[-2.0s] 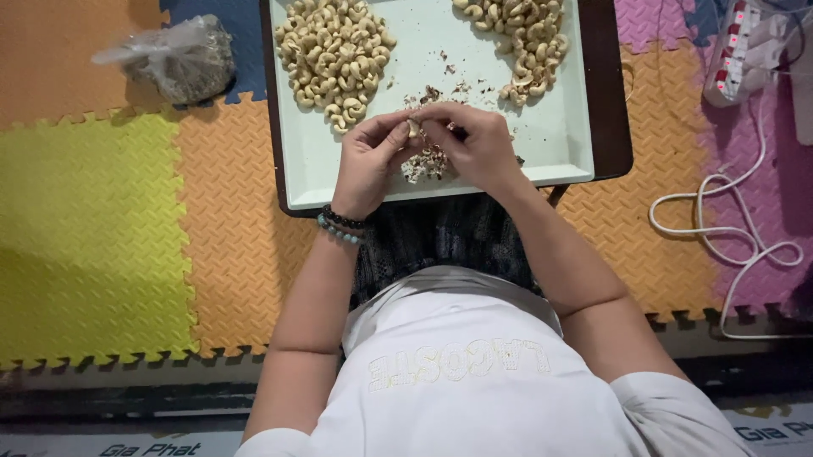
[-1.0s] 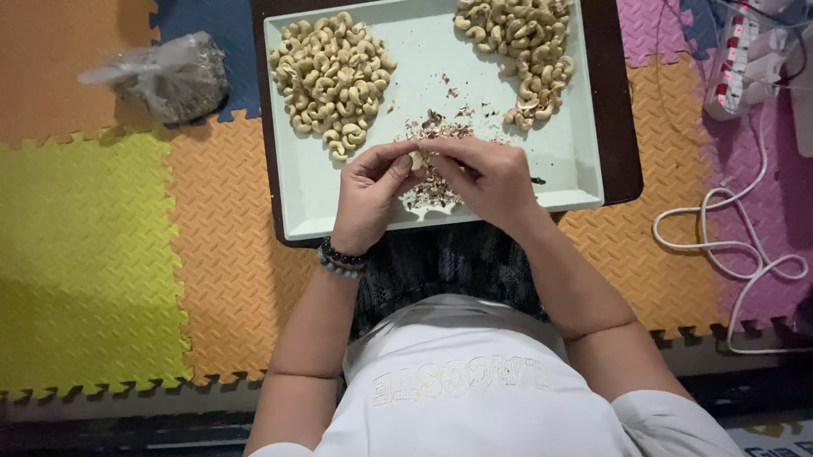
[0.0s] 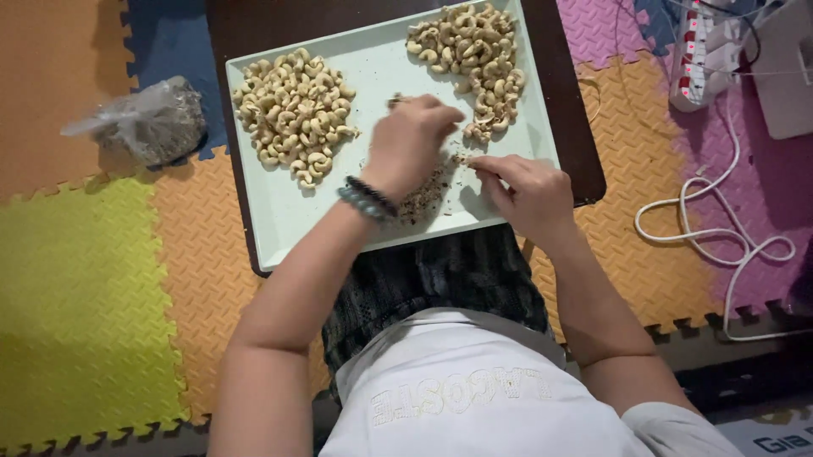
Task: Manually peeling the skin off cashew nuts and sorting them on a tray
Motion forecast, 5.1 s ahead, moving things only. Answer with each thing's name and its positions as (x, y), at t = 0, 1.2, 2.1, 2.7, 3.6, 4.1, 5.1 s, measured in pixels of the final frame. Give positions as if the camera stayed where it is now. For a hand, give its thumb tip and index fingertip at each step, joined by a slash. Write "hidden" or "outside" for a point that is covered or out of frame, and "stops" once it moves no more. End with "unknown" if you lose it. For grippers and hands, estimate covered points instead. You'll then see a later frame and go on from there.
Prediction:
left hand: (455, 121)/(459, 122) (383, 165)/(385, 143) (386, 177)/(379, 154) stops
right hand: (483, 168)/(474, 162) (400, 168)/(386, 149) (395, 174)/(383, 166) (393, 178)/(384, 154) (393, 177)/(382, 157) (402, 167)/(391, 158) (398, 181)/(390, 157)

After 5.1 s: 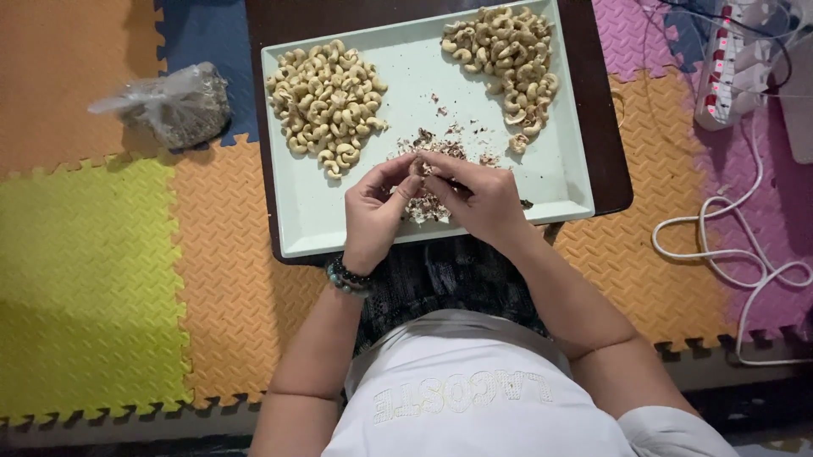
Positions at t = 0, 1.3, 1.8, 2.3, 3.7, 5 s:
right hand: (426, 179)/(422, 155) (432, 169)/(422, 157) (435, 163)/(424, 155) (434, 165)/(424, 159) (435, 176)/(423, 167) (429, 178)/(421, 172)

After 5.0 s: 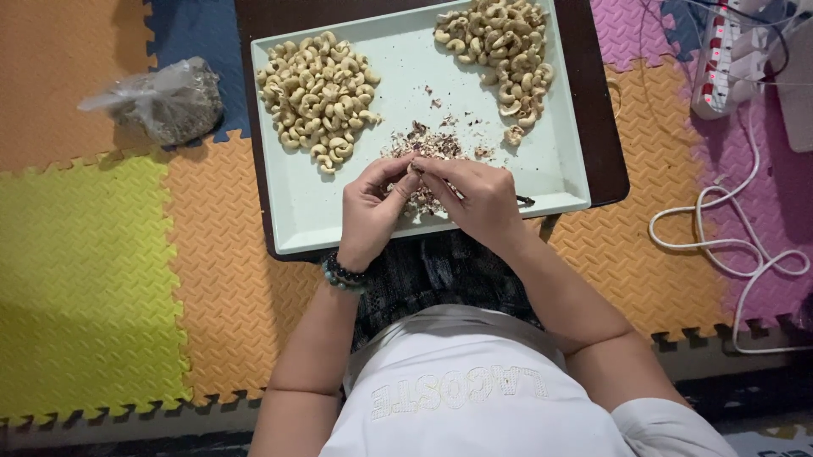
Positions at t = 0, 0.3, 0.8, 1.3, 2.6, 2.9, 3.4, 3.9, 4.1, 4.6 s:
right hand: (425, 172)/(417, 166) (430, 166)/(418, 160) (425, 173)/(416, 164) (425, 172)/(416, 161) (424, 166)/(416, 157) (423, 167)/(416, 154) (428, 167)/(420, 158) (427, 167)/(418, 156) (428, 161)/(418, 155) (427, 157)/(418, 148)

